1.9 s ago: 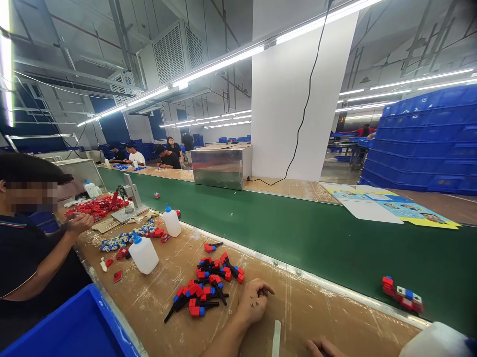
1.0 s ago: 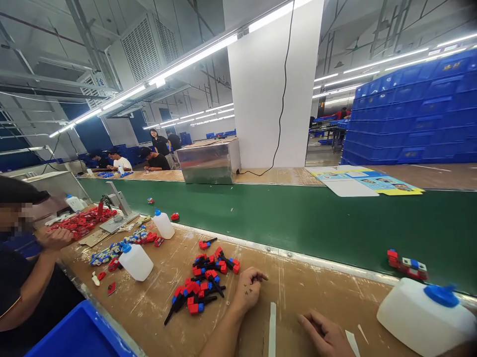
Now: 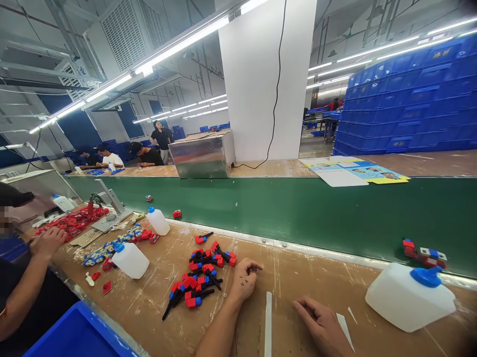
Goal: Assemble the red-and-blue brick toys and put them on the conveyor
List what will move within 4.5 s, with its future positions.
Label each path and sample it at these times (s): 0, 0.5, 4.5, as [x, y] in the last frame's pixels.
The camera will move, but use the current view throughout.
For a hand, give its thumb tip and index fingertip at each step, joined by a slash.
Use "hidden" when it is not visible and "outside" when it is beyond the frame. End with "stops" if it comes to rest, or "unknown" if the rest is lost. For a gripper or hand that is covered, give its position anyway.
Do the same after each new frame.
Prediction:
red toy body with blue-white top: [177, 214] [177, 214] [192, 221]
right hand: [294, 301]/[300, 319] [294, 301]/[299, 318] [208, 225]/[205, 221]

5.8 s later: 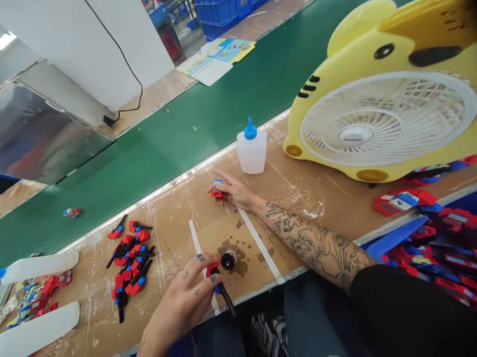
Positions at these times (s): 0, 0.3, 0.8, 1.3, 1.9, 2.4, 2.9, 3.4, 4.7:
red toy body with blue-white top: [219, 190] [216, 190] [215, 194] [216, 195] [214, 198] [221, 191] [200, 173] [190, 158] [240, 125]
red-blue brick piece with black rod: [217, 281] [227, 271] [227, 272] [185, 213] [192, 203] [199, 188] [192, 163] [190, 149] hidden
left hand: [204, 283]/[221, 276] [212, 281]/[231, 276] [211, 281]/[234, 274] [190, 218]/[184, 209] [195, 206]/[196, 199] [217, 192]/[204, 184] [207, 165]/[192, 156] [193, 154]/[191, 152] [171, 220]/[169, 214]
right hand: [216, 186]/[210, 176] [215, 194]/[210, 181] [215, 194]/[209, 184] [213, 202]/[206, 189] [209, 212]/[203, 191] [214, 201]/[206, 182] [213, 197]/[216, 167] [208, 203]/[208, 180] [114, 198]/[111, 194]

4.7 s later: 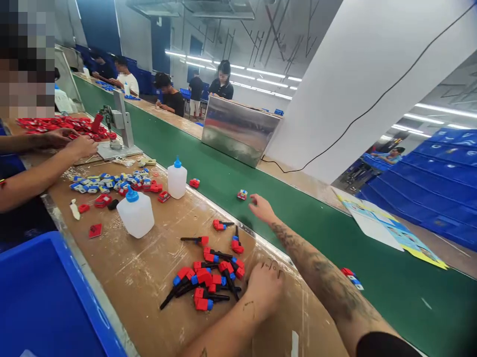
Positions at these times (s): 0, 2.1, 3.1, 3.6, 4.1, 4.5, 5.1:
red toy body with blue-white top: [242, 195] [355, 338] [319, 318] [306, 307] [293, 303] [281, 241] [286, 247]
red-blue brick piece with black rod: hidden [228, 297] [230, 318] [258, 269] [263, 270] [275, 225] [285, 240]
left hand: [279, 292]/[278, 280] outside outside outside/[362, 328] outside/[389, 351] [342, 278]/[331, 259] [331, 273]/[317, 249]
right hand: [251, 205]/[250, 199] outside/[392, 356] outside outside/[385, 349] outside outside/[381, 342] outside/[357, 343]

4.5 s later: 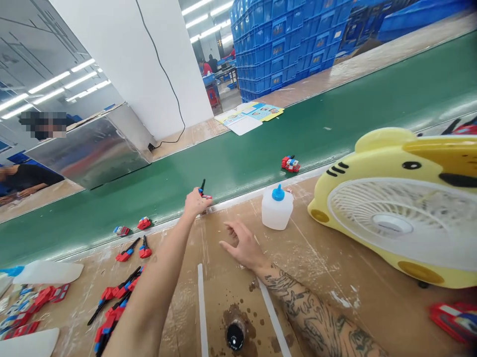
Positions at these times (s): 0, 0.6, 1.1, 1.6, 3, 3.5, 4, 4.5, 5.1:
red toy body with blue-white top: [205, 199] [219, 195] [242, 179] stops
red toy body with blue-white top: [145, 224] [145, 224] [145, 224] [141, 226] [223, 248] [213, 257] [206, 258] [199, 259] [208, 196]
red-blue brick piece with black rod: [201, 189] [218, 189] [239, 175] stops
red-blue brick piece with black rod: [145, 249] [145, 249] [149, 248] [142, 255] outside [191, 300] [187, 265] [188, 252] [203, 189]
left hand: [210, 201]/[202, 195] [207, 203]/[197, 195] [149, 256]/[148, 254] [152, 258]/[150, 257] [219, 356]/[245, 351] [199, 310]/[191, 289] [199, 268]/[190, 258] [214, 256]/[203, 244] [210, 205]/[202, 193]
right hand: [222, 242]/[222, 226] [221, 243]/[224, 235] [180, 235]/[185, 230] [153, 229]/[147, 221] [218, 238]/[211, 235] [217, 259]/[208, 236] [214, 269]/[205, 240] [212, 260]/[201, 241] [209, 247]/[216, 221]

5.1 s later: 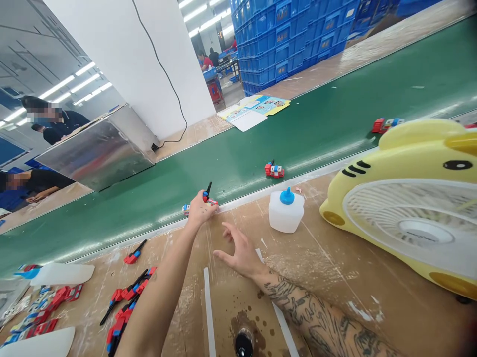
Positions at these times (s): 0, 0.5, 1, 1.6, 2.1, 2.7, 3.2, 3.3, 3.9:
red toy body with blue-white top: [211, 203] [213, 191] [261, 211] stops
red toy body with blue-white top: [187, 209] [187, 209] [187, 209] [187, 217] [201, 279] [226, 266] [231, 266] [230, 267] [216, 272]
red-blue brick piece with black rod: [206, 194] [215, 180] [258, 196] stops
red-blue brick piece with black rod: [134, 255] [134, 255] [136, 256] [129, 266] [151, 283] outside outside [222, 337] [200, 269]
left hand: [216, 206]/[208, 194] [227, 197]/[218, 184] [142, 241]/[141, 239] [132, 275]/[126, 272] [146, 298]/[158, 274] outside outside [222, 343]/[227, 323] [209, 276]/[201, 260]
right hand: [216, 251]/[222, 224] [216, 253]/[219, 234] [217, 247]/[220, 237] [199, 211]/[199, 204] [219, 254]/[217, 240] [227, 253]/[223, 237] [228, 257]/[225, 239] [228, 257]/[226, 240] [222, 268]/[222, 247]

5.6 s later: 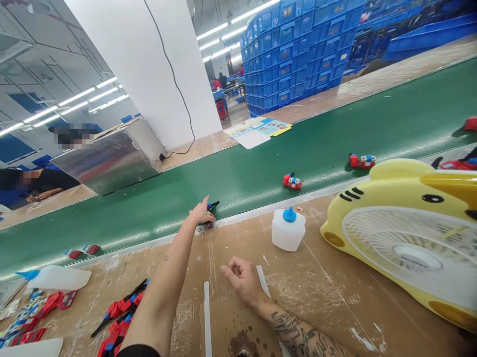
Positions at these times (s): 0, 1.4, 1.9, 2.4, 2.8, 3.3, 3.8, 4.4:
red toy body with blue-white top: [91, 249] [91, 249] [91, 249] [91, 249] [91, 249] [113, 248] [224, 277] [234, 264]
red-blue brick piece with black rod: [210, 207] [218, 215] stops
red-blue brick piece with black rod: hidden hidden hidden hidden [130, 286] [131, 283] [130, 298] [199, 343]
left hand: [214, 219]/[209, 200] [96, 343]/[101, 324] [155, 303]/[141, 288] [143, 286]/[145, 273] [123, 286]/[124, 278] [126, 291]/[124, 273] [124, 306]/[132, 301] [201, 351]/[206, 326]
right hand: [222, 267]/[234, 277] [218, 278]/[233, 285] unknown

